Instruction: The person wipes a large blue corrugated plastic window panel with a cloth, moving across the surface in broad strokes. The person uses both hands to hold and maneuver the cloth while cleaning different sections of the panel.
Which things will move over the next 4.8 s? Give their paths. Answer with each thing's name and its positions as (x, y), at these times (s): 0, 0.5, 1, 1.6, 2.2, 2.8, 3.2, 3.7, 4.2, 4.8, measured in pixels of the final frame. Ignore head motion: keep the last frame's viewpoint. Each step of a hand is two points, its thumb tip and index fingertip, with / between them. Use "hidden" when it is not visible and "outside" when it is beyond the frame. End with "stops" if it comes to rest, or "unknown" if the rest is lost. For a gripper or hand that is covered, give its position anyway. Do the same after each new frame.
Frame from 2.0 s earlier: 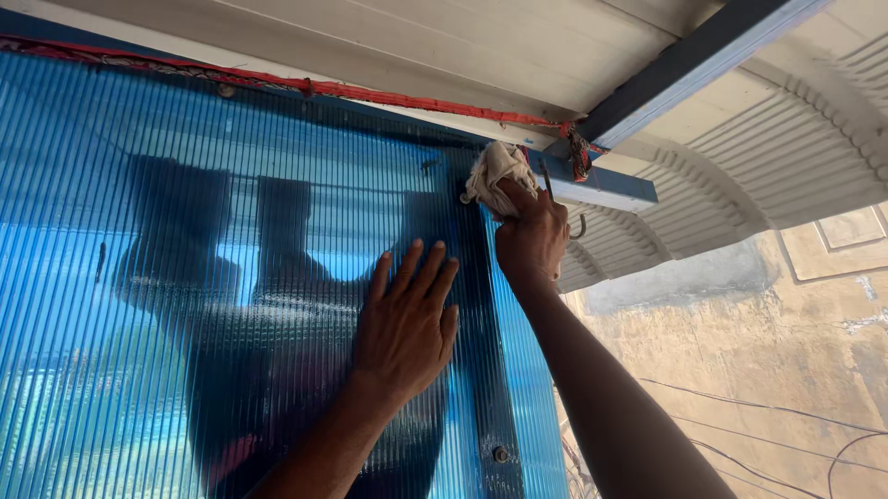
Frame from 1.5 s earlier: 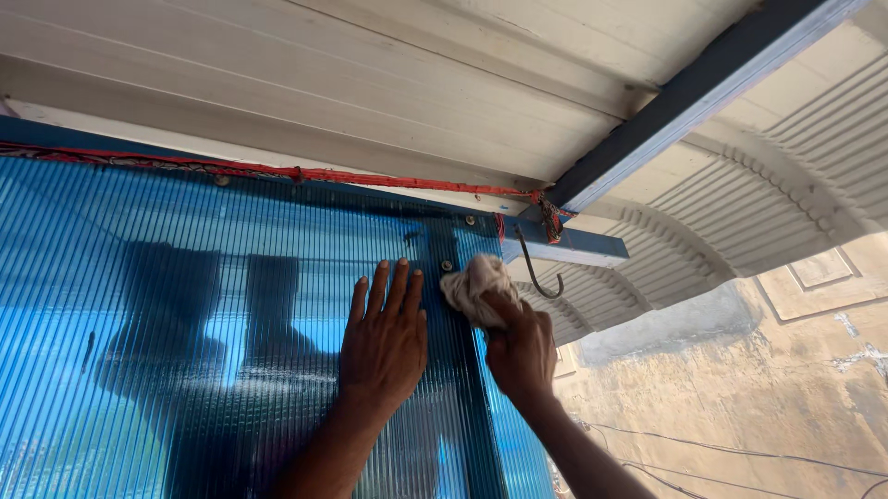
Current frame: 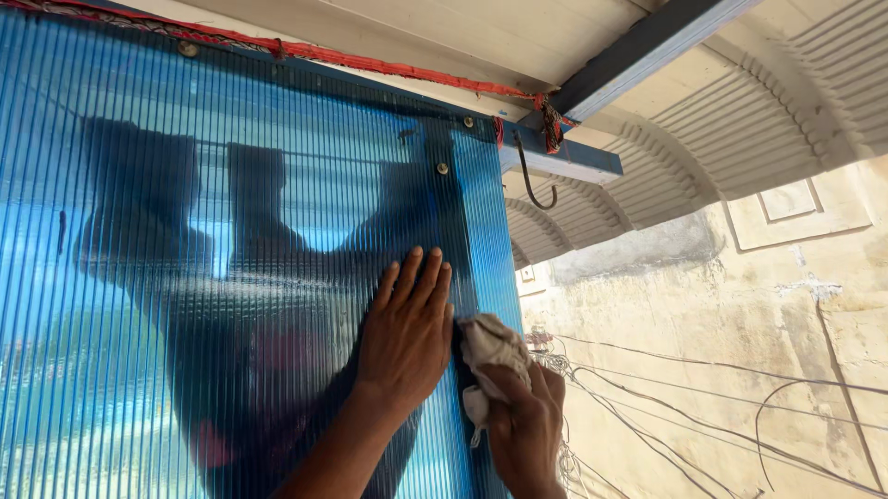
crumpled off-white cloth: (491, 356) (501, 330) (459, 274) (449, 431) outside outside outside outside outside outside
left hand: (449, 308)/(440, 264) (443, 377)/(439, 325) (444, 423)/(438, 369) outside/(404, 447) outside outside outside/(90, 490) outside unknown
right hand: (499, 398)/(482, 363) (511, 367)/(494, 343) (467, 320)/(457, 294) (449, 493)/(446, 450) outside outside outside outside outside outside

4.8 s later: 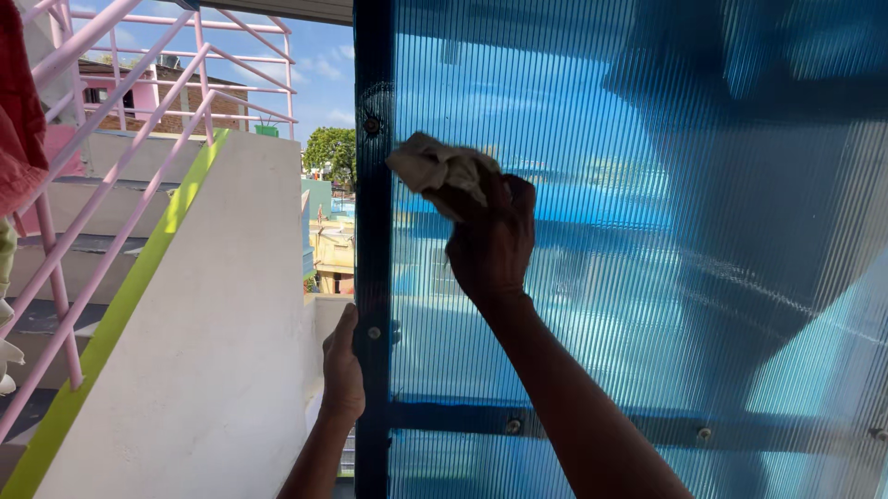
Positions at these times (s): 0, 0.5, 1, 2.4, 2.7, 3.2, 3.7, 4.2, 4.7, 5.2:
crumpled off-white cloth: (441, 171) (394, 367) (413, 381) (610, 229) (589, 363) (630, 391) (662, 284) (806, 187) (817, 192) (762, 325)
left hand: (348, 310)/(377, 319) (338, 301)/(384, 305) (347, 303)/(377, 325) (564, 299)/(538, 249) (592, 337)/(565, 286) (646, 317)/(621, 264) (661, 303)/(630, 252) (736, 299)/(711, 247) (779, 310)/(754, 256) (796, 312)/(771, 259)
right hand: (469, 209)/(451, 184) (423, 381)/(405, 379) (430, 408)/(410, 409) (636, 283)/(609, 259) (598, 383)/(592, 378) (644, 403)/(625, 402) (697, 325)/(662, 305) (809, 248)/(788, 219) (814, 250)/(803, 218) (773, 350)/(766, 333)

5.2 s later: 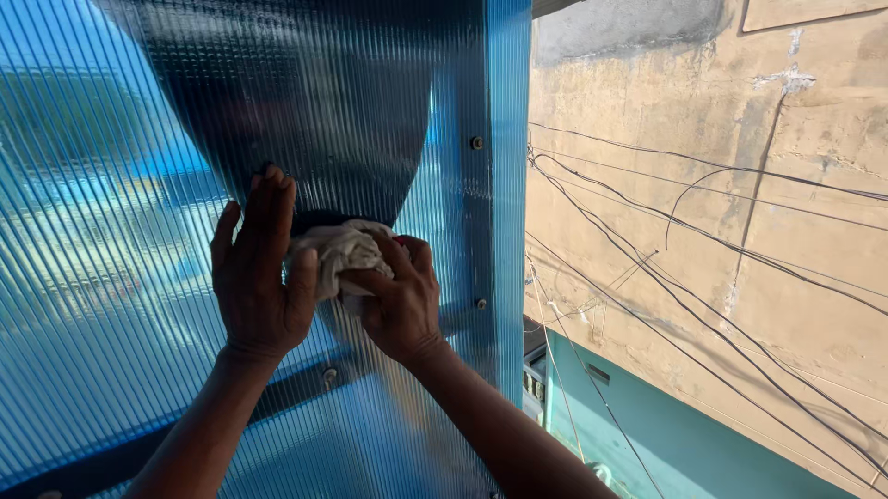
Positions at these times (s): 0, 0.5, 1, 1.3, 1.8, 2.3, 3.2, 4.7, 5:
crumpled off-white cloth: (341, 258) (390, 351) (469, 259) (470, 269) (491, 305) (543, 216) (462, 377) outside outside
left hand: (310, 244)/(285, 177) (356, 248)/(364, 221) (431, 222)/(422, 155) (444, 242)/(434, 190) (451, 273)/(440, 205) (423, 271)/(441, 215) (370, 307)/(373, 249) outside outside
right hand: (360, 283)/(344, 267) (397, 375)/(382, 353) (451, 291)/(465, 258) (445, 283)/(475, 256) (471, 333)/(495, 299) (525, 246)/(549, 209) (442, 376)/(475, 359) outside outside

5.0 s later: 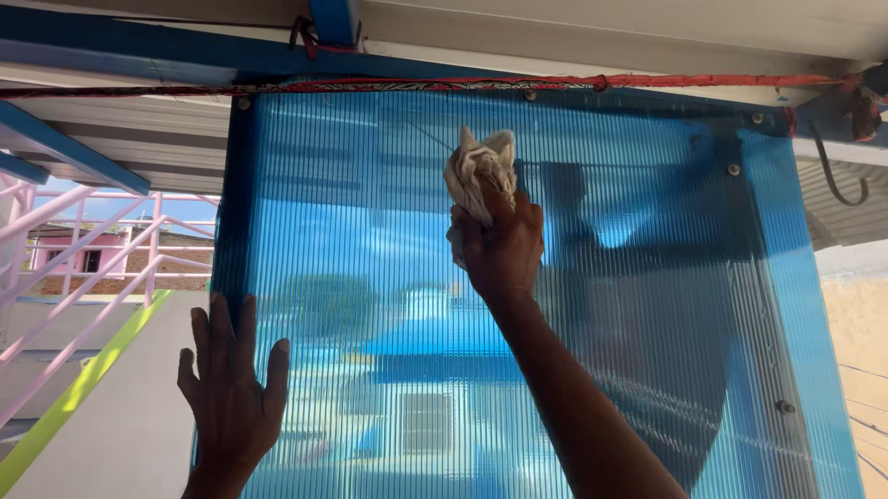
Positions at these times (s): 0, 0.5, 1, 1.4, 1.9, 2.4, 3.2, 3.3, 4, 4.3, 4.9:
crumpled off-white cloth: (480, 177) (411, 168) (234, 332) (188, 388) (238, 272) (197, 364) (255, 135) (263, 81) (372, 290) (401, 150) (458, 154)
left hand: (274, 345)/(237, 300) (215, 345)/(220, 336) (168, 349)/(207, 342) (125, 364)/(211, 346) (115, 376)/(202, 355) (230, 392)/(197, 346) (275, 180)/(261, 128) (281, 108)/(264, 70) (367, 296)/(369, 260) (414, 205)/(413, 164) (457, 186)/(458, 141)
right hand: (455, 224)/(476, 193) (416, 207)/(410, 173) (263, 366)/(224, 342) (219, 436)/(186, 396) (229, 309)/(245, 275) (264, 333)/(218, 340) (320, 164)/(351, 127) (346, 166)/(372, 130) (450, 228)/(459, 189) (551, 212)/(561, 183) (548, 257)/(569, 221)

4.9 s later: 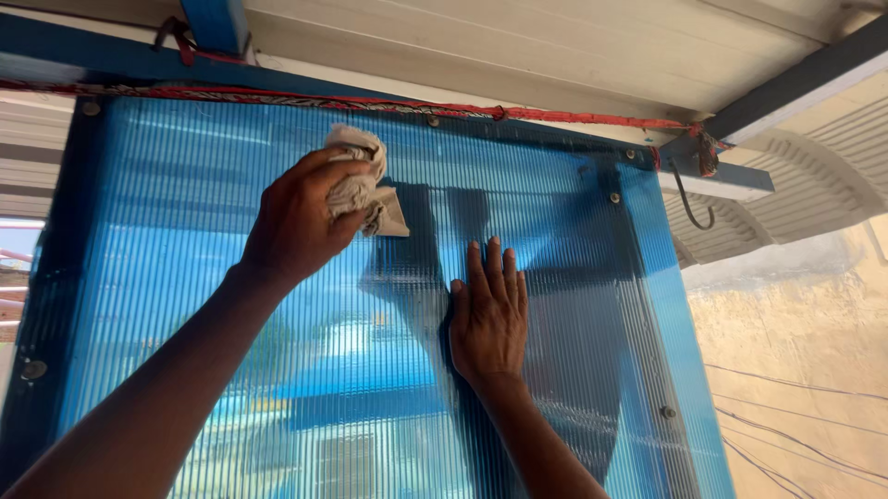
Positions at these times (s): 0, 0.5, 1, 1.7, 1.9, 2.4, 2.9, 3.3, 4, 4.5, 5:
crumpled off-white cloth: (362, 182) (352, 185) (437, 215) (507, 147) (578, 310) (575, 158) (626, 203) (667, 413) (664, 395) (628, 355) (596, 412)
left hand: (362, 215)/(362, 169) (367, 222)/(363, 178) (435, 246)/(445, 218) (498, 180)/(511, 150) (581, 351)/(601, 337) (573, 198)/(587, 179) (607, 229)/(625, 209) (649, 415)/(679, 421) (663, 427)/(685, 423) (640, 384)/(661, 368) (584, 450)/(593, 361)
right hand: (458, 283)/(478, 246) (473, 280)/(482, 244) (544, 277)/(537, 248) (594, 249)/(575, 217) (641, 248)/(621, 219) (630, 277)/(623, 238) (683, 276)/(671, 246) (739, 279)/(730, 249) (720, 323)/(706, 293) (666, 358)/(667, 317) (573, 443)/(592, 387)

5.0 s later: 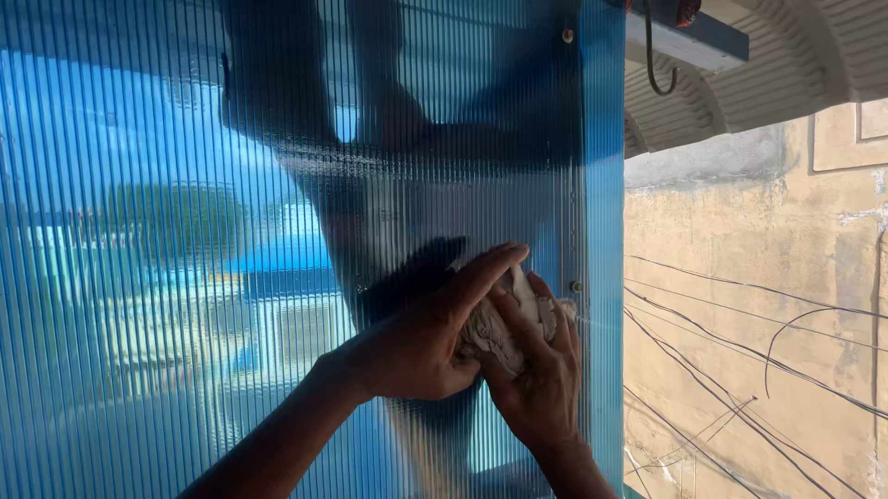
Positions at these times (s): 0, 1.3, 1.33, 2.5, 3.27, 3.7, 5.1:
crumpled off-white cloth: (505, 319) outside outside outside outside outside outside
left hand: (481, 363)/(510, 254) outside outside outside outside outside outside
right hand: (472, 353)/(508, 288) outside outside outside outside outside outside

